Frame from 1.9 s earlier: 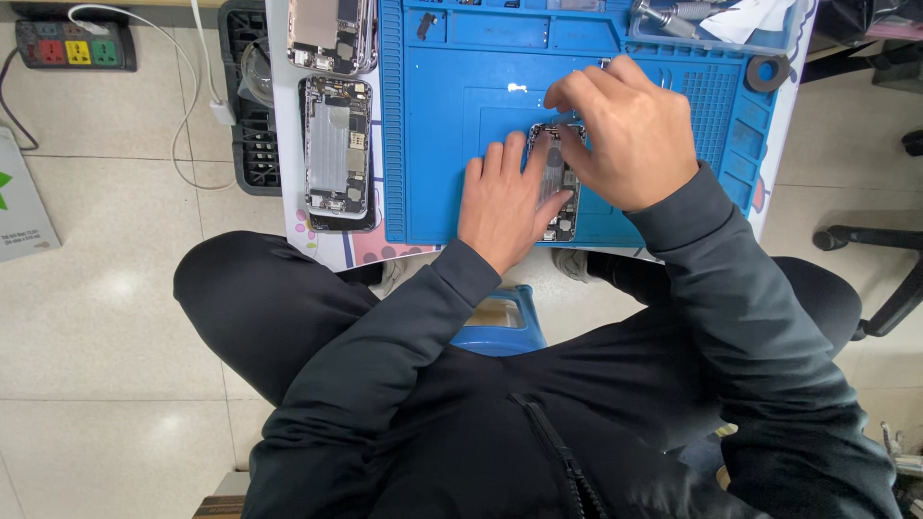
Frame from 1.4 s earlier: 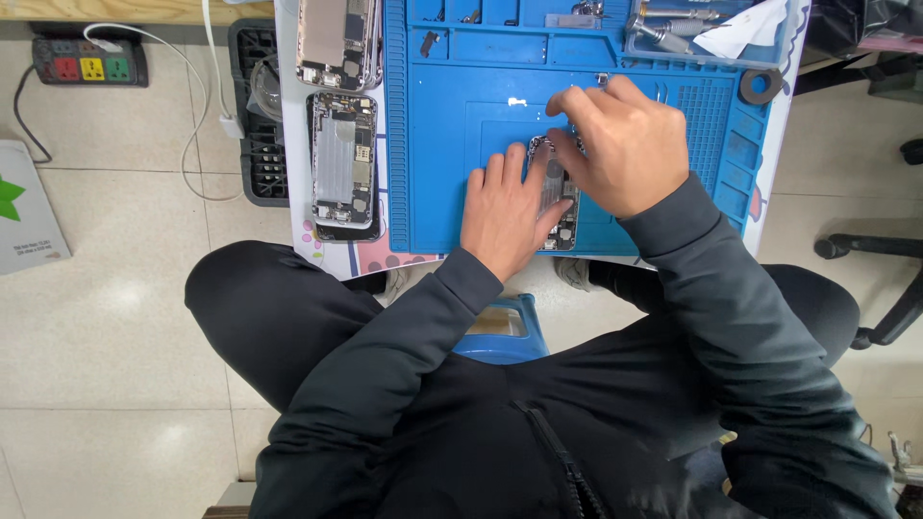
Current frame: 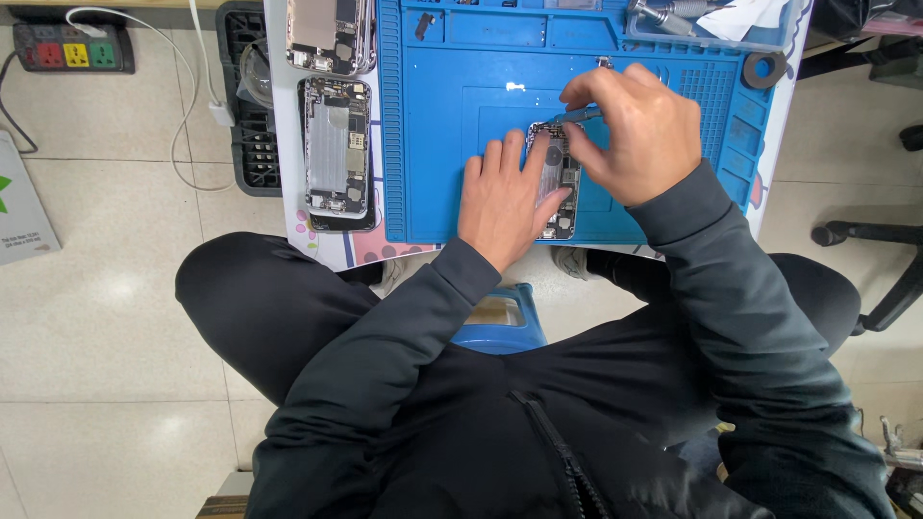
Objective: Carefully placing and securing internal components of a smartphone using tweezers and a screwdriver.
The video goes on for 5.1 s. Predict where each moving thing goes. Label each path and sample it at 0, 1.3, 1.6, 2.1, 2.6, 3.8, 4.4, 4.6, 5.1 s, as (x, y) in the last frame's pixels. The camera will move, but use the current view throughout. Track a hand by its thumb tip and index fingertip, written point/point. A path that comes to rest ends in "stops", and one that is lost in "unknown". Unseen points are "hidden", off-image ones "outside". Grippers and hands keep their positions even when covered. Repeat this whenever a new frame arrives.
blue precision screwdriver: (584, 114) (721, 104) (759, 117) (754, 118) (739, 129) stops
curved metal tweezers: hidden (663, 111) (663, 111) (663, 111) (663, 111) (612, 135) (588, 136) (586, 137) (582, 144)
left hand: (568, 186)/(539, 134) (568, 190)/(538, 129) (570, 188)/(546, 118) (567, 189)/(539, 130) (568, 190)/(539, 131) (562, 195)/(540, 134) (560, 201)/(537, 137) stops
right hand: (571, 119)/(568, 101) (699, 94)/(727, 109) (747, 124)/(756, 113) (748, 122)/(758, 112) (653, 103)/(673, 84) (576, 124)/(577, 124) (566, 124)/(562, 128) (563, 124)/(560, 127) (555, 126)/(555, 130)

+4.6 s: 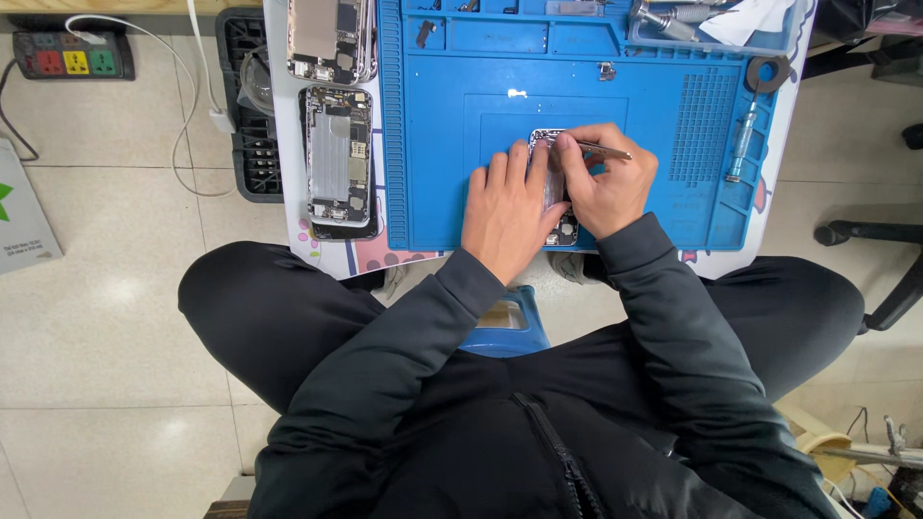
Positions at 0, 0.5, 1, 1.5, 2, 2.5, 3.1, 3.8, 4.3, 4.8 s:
curved metal tweezers: (591, 147) (587, 154) (588, 156) (587, 157) (581, 164) (595, 154) (582, 166) (573, 178) (589, 151) (593, 154)
right hand: (568, 133)/(564, 136) (559, 135)/(560, 139) (563, 134)/(558, 137) (560, 140)/(556, 139) (555, 145)/(550, 143) (570, 137)/(563, 134) (557, 148)/(551, 143) (548, 155)/(546, 146) (566, 138)/(560, 131) (566, 138)/(561, 134)

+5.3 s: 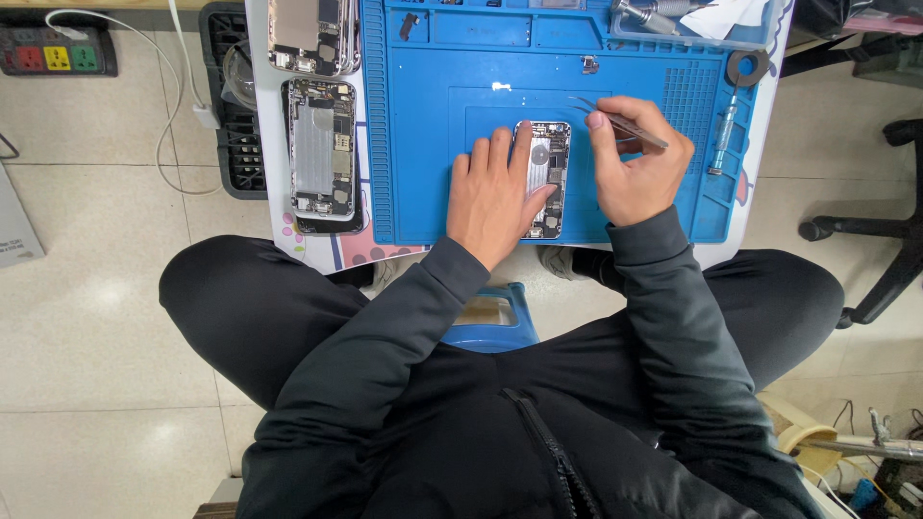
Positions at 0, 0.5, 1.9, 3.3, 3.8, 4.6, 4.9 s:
blue precision screwdriver: (724, 134) (724, 134) (747, 123) (557, 104) (556, 107) (553, 115) (553, 115)
curved metal tweezers: (623, 125) (629, 142) (607, 150) stops
right hand: (597, 110)/(598, 106) (601, 163)/(609, 128) (743, 137)/(757, 143) (551, 99)/(556, 104) (548, 101)/(552, 106) (547, 108)/(540, 92) (549, 111)/(543, 92)

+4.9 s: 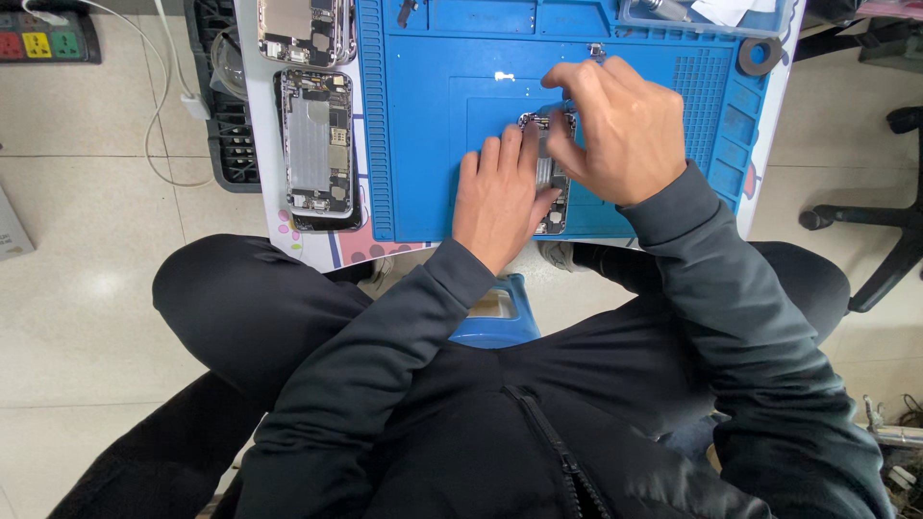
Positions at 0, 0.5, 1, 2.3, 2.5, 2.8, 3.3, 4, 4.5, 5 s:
blue precision screwdriver: (565, 110) (570, 107) (603, 79) (603, 85) (641, 69) (669, 60) (672, 61) (765, 83) (778, 112) (740, 111)
left hand: (558, 185)/(526, 123) (558, 187)/(527, 125) (561, 173)/(526, 135) (566, 136)/(531, 86) (572, 142)/(532, 84) (572, 136)/(527, 77) (576, 140)/(536, 83) (577, 140)/(535, 83) (579, 140)/(535, 86) (570, 137)/(529, 83)
right hand: (558, 103)/(551, 83) (560, 104)/(560, 90) (591, 79)/(603, 69) (596, 84)/(600, 80) (632, 71)/(643, 67) (661, 60)/(672, 58) (665, 63)/(679, 59) (765, 79)/(772, 80) (781, 108)/(788, 108) (737, 121)/(752, 115)

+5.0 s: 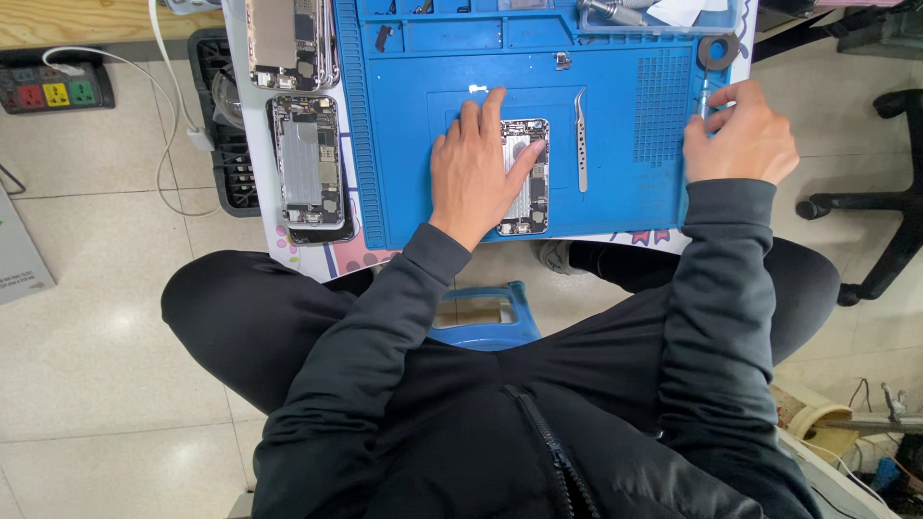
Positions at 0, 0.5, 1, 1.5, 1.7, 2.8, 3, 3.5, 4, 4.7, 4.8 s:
curved metal tweezers: (581, 141) (581, 141) (561, 117) (537, 138) (539, 142) (570, 100) (572, 108) (556, 103) (543, 106) (536, 116) (537, 116)
left hand: (540, 141)/(498, 95) (536, 201)/(501, 141) (549, 198)/(499, 139) (541, 203)/(502, 140) (540, 203)/(501, 140) (535, 197)/(503, 148) (533, 194)/(502, 150) (531, 196)/(509, 145) stops
right hand: (704, 117)/(716, 109) (568, 122)/(591, 110) (589, 106)/(582, 91) (581, 133)/(534, 141) (561, 141)/(536, 142) (542, 112)/(536, 110) (540, 117)/(534, 116) (535, 117)/(530, 111) (532, 118)/(529, 115) stops

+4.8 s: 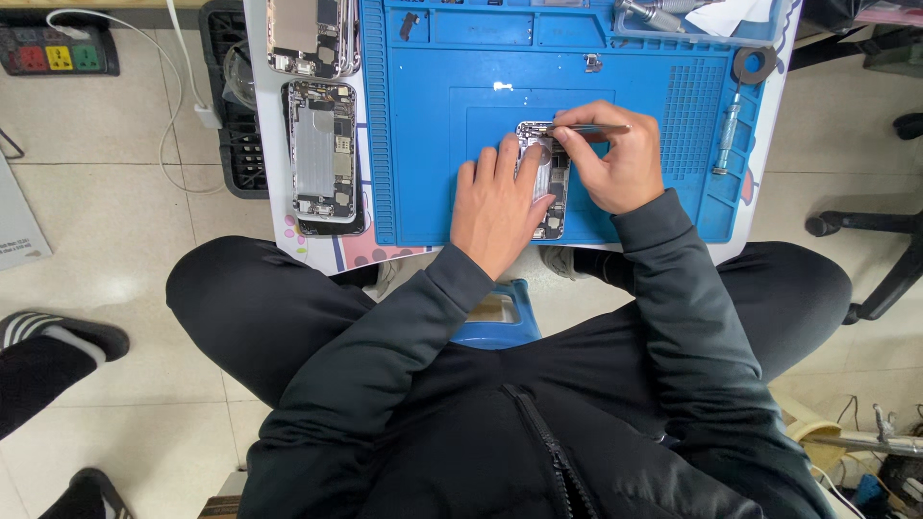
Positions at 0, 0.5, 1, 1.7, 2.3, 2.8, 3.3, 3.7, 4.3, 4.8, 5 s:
curved metal tweezers: (584, 128) (598, 117) (601, 114) (581, 51) (571, 47) (559, 59) stops
small black and metal phone component: hidden (547, 130) (547, 132) (505, 57) stops
right hand: (563, 122)/(555, 120) (566, 117)/(559, 125) (565, 117)/(558, 128) (553, 50)/(548, 50) (538, 48)/(537, 48) (532, 59)/(534, 56) (534, 55)/(532, 54) (537, 55)/(535, 56) stops

